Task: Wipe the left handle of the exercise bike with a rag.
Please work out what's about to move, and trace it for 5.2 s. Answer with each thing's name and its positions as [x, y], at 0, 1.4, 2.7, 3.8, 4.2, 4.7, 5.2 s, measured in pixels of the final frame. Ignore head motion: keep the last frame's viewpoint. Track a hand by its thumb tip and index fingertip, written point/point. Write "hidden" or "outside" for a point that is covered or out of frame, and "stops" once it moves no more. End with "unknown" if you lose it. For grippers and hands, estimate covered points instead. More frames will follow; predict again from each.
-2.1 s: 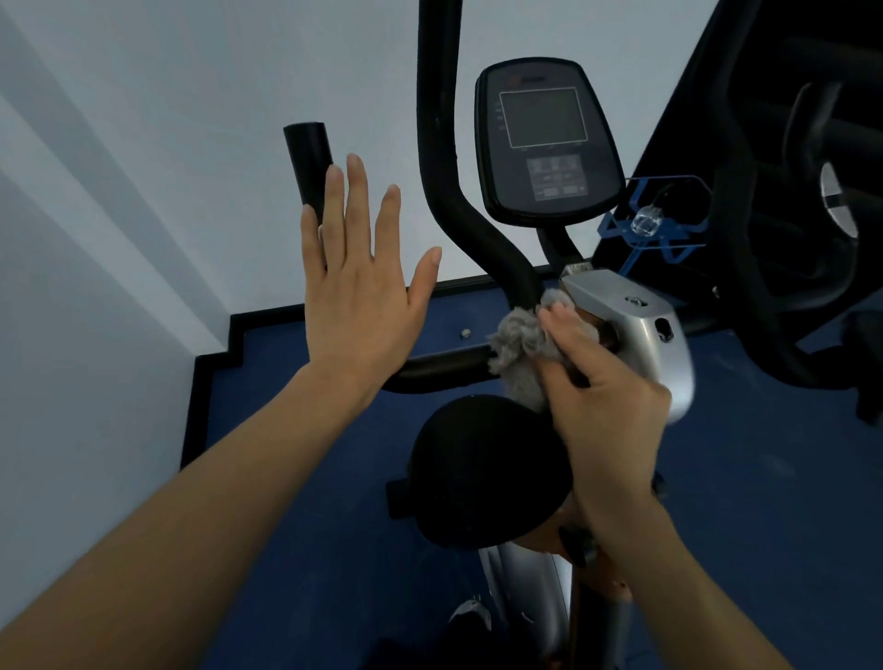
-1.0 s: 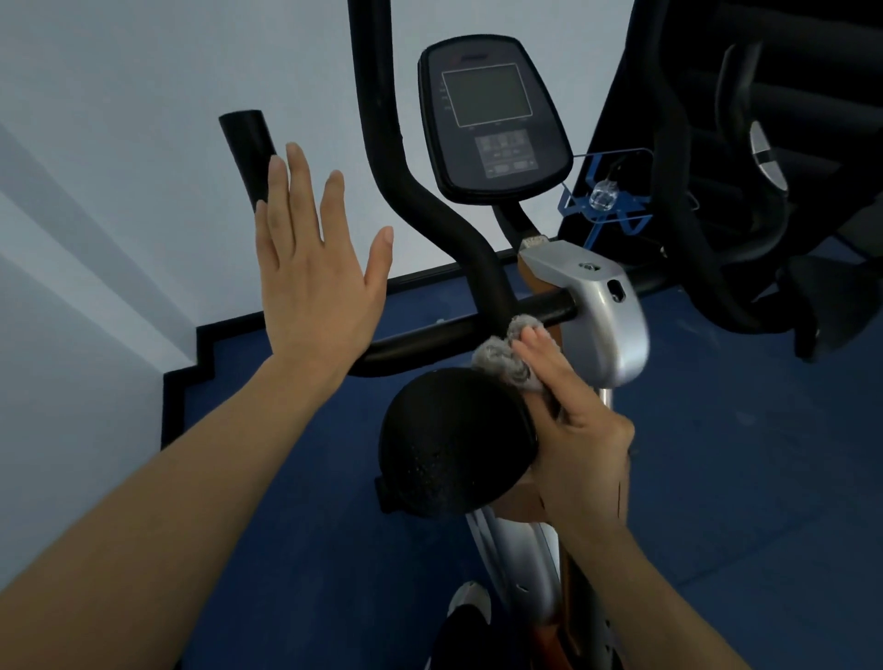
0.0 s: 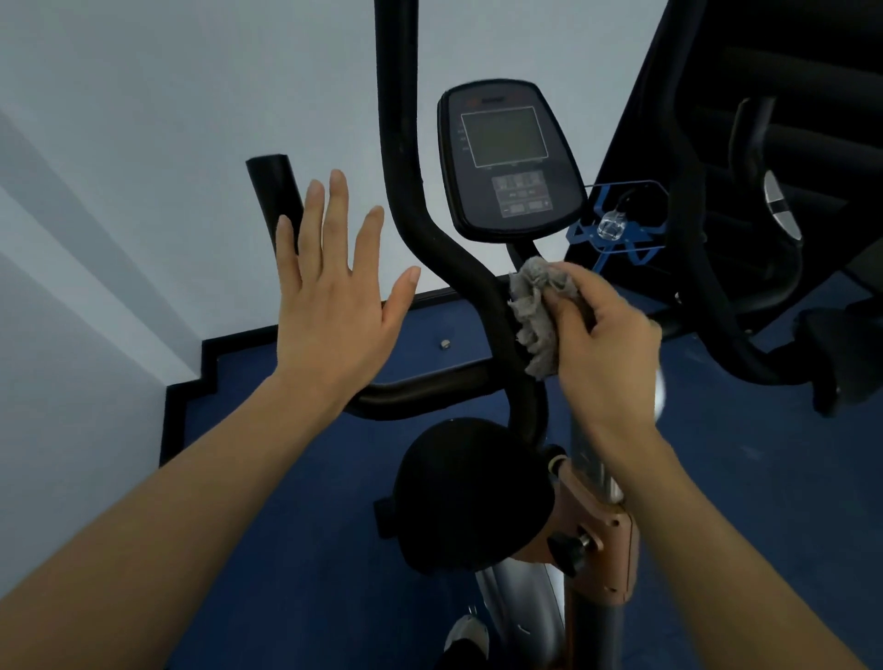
gray rag: [535, 312] [446, 264] [400, 180] [383, 2] [387, 31] [444, 197] [535, 436]
left hand: [407, 260]/[367, 199] [332, 134]/[291, 88] [320, 108]/[304, 90] [318, 111]/[305, 99] [323, 109]/[307, 95] [357, 185]/[316, 155] [399, 287]/[357, 238]
right hand: [556, 289]/[540, 260] [461, 254]/[455, 200] [409, 154]/[411, 132] outside outside [445, 166]/[443, 128] [534, 405]/[522, 354]

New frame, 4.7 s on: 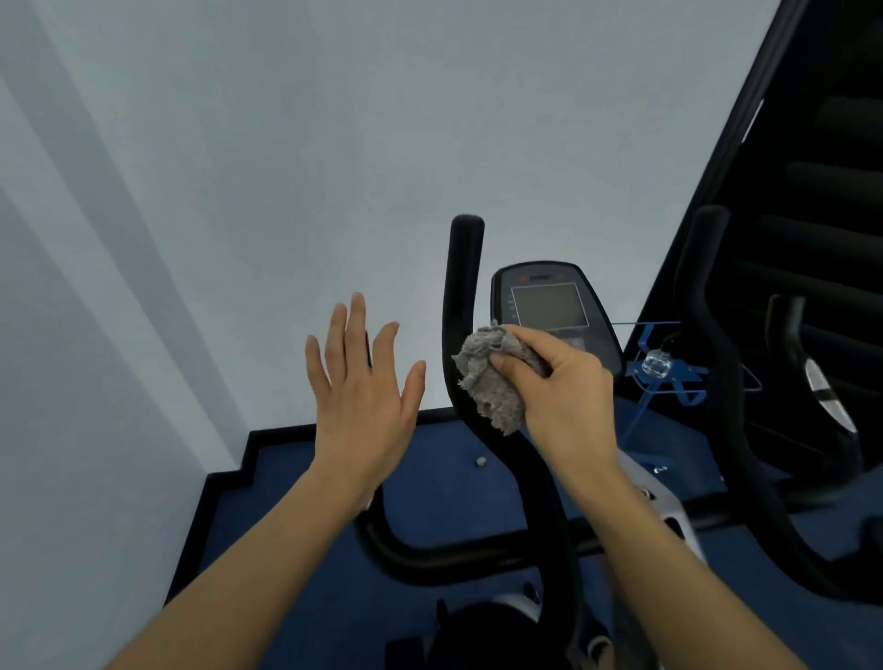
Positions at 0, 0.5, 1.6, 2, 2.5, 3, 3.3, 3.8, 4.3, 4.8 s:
gray rag: [490, 376] [564, 643] outside [507, 669] outside [450, 667] outside outside [535, 428] [560, 572]
left hand: [417, 357]/[387, 324] [443, 448]/[411, 394] [440, 459]/[405, 403] [441, 459]/[407, 405] [442, 457]/[408, 402] [441, 458]/[409, 403] [438, 458]/[408, 403] [443, 461]/[411, 403] [430, 412]/[412, 343] [440, 542]/[440, 431]
right hand: [492, 351]/[493, 321] [564, 605]/[553, 548] outside/[580, 659] [508, 661]/[502, 621] outside outside/[452, 611] outside/[454, 637] outside [559, 388]/[541, 387] [616, 526]/[591, 556]

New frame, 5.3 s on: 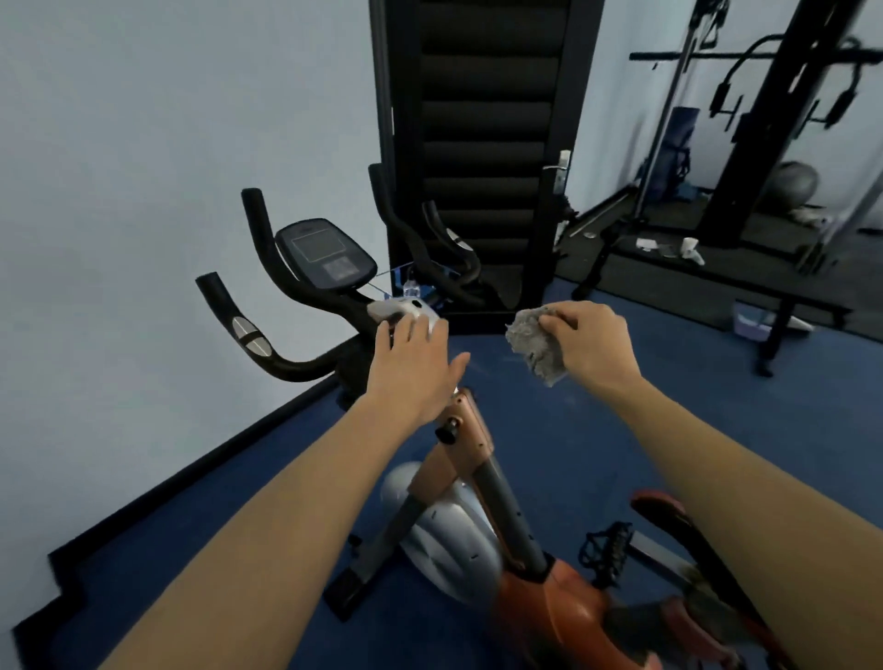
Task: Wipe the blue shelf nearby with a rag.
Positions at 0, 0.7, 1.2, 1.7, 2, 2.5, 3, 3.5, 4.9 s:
gray rag: [534, 344] outside outside [800, 243] [702, 205] [545, 189] [464, 195] [431, 237] [423, 288]
left hand: [464, 348]/[441, 314] outside/[852, 403] [879, 353]/[832, 312] [722, 276]/[699, 244] [657, 235]/[637, 212] [523, 207]/[505, 191] [444, 209]/[428, 199] [418, 239]/[402, 235] [415, 266]/[400, 264]
right hand: [549, 309]/[537, 320] outside outside [807, 222]/[793, 224] [701, 188]/[692, 190] [544, 175]/[537, 176] [461, 185]/[456, 186] [428, 229]/[424, 231] [429, 294]/[420, 287]

